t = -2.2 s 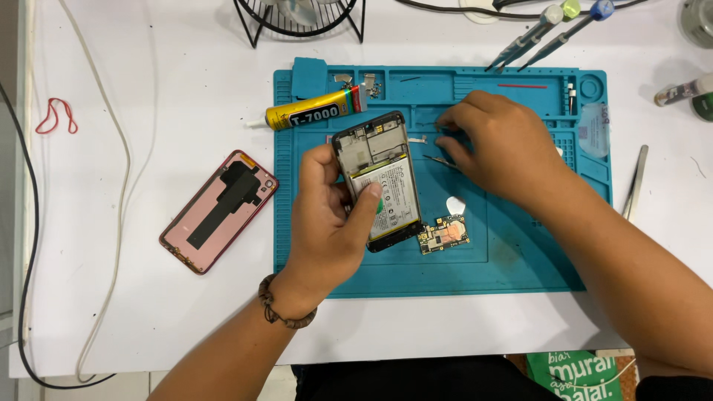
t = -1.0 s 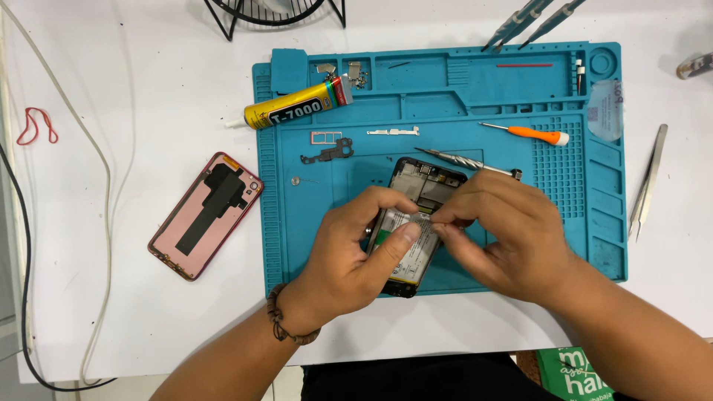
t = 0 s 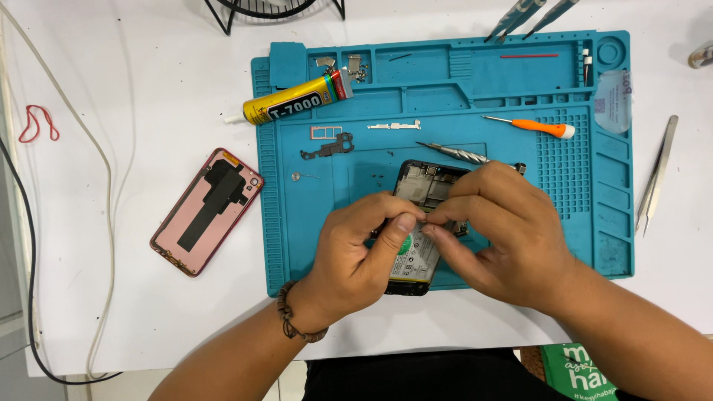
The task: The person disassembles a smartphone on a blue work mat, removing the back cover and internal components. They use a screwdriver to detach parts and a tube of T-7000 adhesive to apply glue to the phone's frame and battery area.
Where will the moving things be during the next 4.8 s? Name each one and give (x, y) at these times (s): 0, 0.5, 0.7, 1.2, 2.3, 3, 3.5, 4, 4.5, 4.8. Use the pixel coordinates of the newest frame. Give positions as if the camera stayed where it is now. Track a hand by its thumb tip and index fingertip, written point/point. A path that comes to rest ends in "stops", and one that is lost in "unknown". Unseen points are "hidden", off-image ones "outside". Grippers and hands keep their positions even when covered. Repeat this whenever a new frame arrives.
opened smartphone frame with battery: (423, 228) (425, 228) (424, 232) (426, 259) (373, 170) (362, 168) (372, 171) stops
small thin flex cable: (424, 221) (431, 217) (448, 226) (442, 205) (458, 183) (432, 215) (431, 209) (425, 210) hidden hidden
left hand: (408, 218)/(422, 224) (406, 227)/(423, 216) (403, 222)/(407, 211) (416, 241)/(433, 211) (355, 177)/(343, 131) (399, 213)/(302, 124) (402, 215)/(313, 125) (403, 215)/(313, 132) stops
right hand: (425, 224)/(433, 220) (438, 223)/(448, 218) (461, 215)/(462, 209) (456, 199)/(457, 192) (464, 198)/(479, 191) (449, 211)/(450, 209) (436, 216)/(443, 219) (429, 212)/(441, 216) (424, 210)/(437, 217) (421, 210)/(434, 214)

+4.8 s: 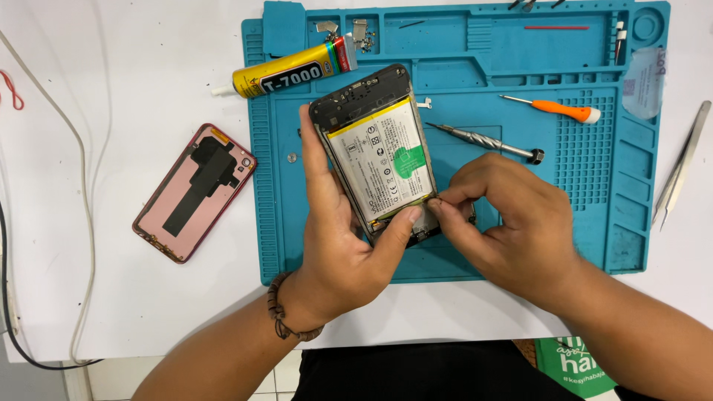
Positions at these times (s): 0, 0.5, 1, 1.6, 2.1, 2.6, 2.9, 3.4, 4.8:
opened smartphone frame with battery: (378, 159) (380, 162) (386, 165) (392, 166) (397, 160) stops
left hand: (412, 208)/(310, 112) (412, 209)/(313, 114) (418, 215)/(318, 118) (423, 218)/(323, 113) (424, 216)/(358, 117) (420, 212)/(351, 111) (418, 212)/(351, 112) (417, 218)/(348, 122) (423, 217)/(362, 111)
right hand: (432, 201)/(447, 206) (434, 199)/(448, 207) (436, 203)/(448, 200) (435, 210)/(450, 186) (435, 210)/(452, 181) (433, 213)/(453, 184) (435, 216)/(449, 187) (437, 216)/(454, 189) (453, 217)/(452, 183)

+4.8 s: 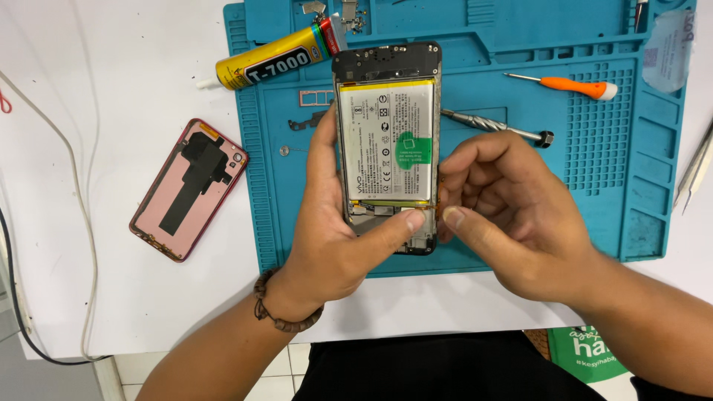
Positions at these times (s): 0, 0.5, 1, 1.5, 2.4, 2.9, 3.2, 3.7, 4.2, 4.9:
opened smartphone frame with battery: (387, 148) (390, 154) (400, 162) (393, 163) (389, 160) (384, 157) (385, 157) (397, 163) (434, 175) (366, 149)
small thin flex cable: (438, 202) (433, 213) hidden hidden (433, 216) (430, 212) (430, 212) hidden hidden hidden
left hand: (415, 214)/(348, 100) (415, 213)/(362, 105) (421, 218)/(378, 111) (416, 221)/(367, 109) (414, 218)/(359, 110) (411, 215)/(354, 107) (412, 214)/(356, 107) (416, 217)/(373, 108) (393, 213)/(401, 115) (366, 181)/(300, 88)
right hand: (448, 211)/(447, 175) (442, 227)/(443, 182) (440, 232)/(451, 190) (443, 234)/(480, 181) (431, 235)/(441, 203) (430, 228)/(445, 195) (431, 230)/(446, 197) (473, 206)/(470, 186) (492, 154)/(487, 89) (428, 230)/(436, 166)

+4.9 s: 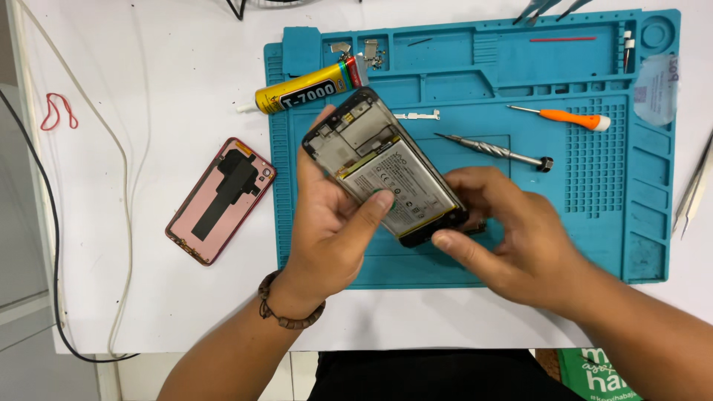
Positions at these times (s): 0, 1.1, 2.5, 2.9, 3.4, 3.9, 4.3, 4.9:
opened smartphone frame with battery: (385, 167) (441, 224) (438, 220) (436, 219) (440, 222) (449, 232) (364, 178) (391, 190)
phone motherboard: (466, 219) (466, 219) (466, 219) (466, 219) (466, 219) (466, 219) (466, 219) (519, 196)
left hand: (385, 193)/(332, 114) (438, 237)/(426, 143) (431, 236)/(420, 147) (433, 236)/(419, 146) (437, 237)/(423, 148) (443, 244)/(435, 154) (367, 188)/(326, 103) (393, 200)/(359, 115)
right hand: (438, 240)/(446, 184) (436, 221)/(434, 203) (460, 201)/(467, 194) (485, 191)/(475, 192) (483, 199)/(471, 200) (454, 224)/(438, 220) (466, 228)/(471, 186) (528, 217)/(532, 191)

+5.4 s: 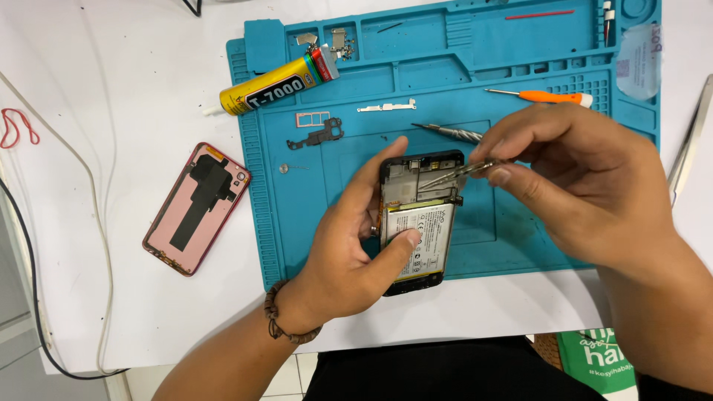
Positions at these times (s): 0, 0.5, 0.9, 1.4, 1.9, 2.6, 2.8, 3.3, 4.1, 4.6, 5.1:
phone motherboard: (459, 174) (450, 172) (450, 171) (437, 186) (431, 188) (429, 186) (431, 187) (439, 178) (432, 189) stops
right hand: (497, 171)/(502, 153) (484, 169)/(487, 153) (488, 168)/(485, 150) (480, 176)/(473, 162) (470, 177)/(468, 168) (473, 173)/(468, 161) (474, 174)/(470, 163) (482, 163)/(481, 154) (472, 174)/(467, 166) stops

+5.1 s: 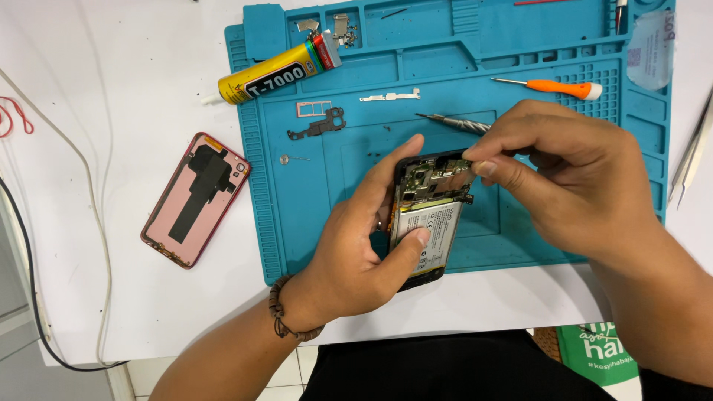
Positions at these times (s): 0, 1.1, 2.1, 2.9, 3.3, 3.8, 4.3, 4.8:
phone motherboard: (436, 180) (435, 182) (430, 186) (428, 186) (427, 187) (425, 190) (417, 193) (416, 195)
left hand: (423, 232)/(416, 142) (423, 232)/(416, 144) (407, 207)/(414, 150) (403, 205)/(412, 155) (403, 205)/(411, 155) (394, 200)/(413, 165) (387, 199)/(409, 179) (386, 196)/(406, 184)
right hand: (479, 160)/(470, 153) (471, 159)/(466, 156) (466, 166)/(473, 152) (460, 168)/(477, 166) (458, 168)/(476, 166) (453, 176)/(472, 172) (446, 181)/(465, 177) (445, 178)/(463, 174)

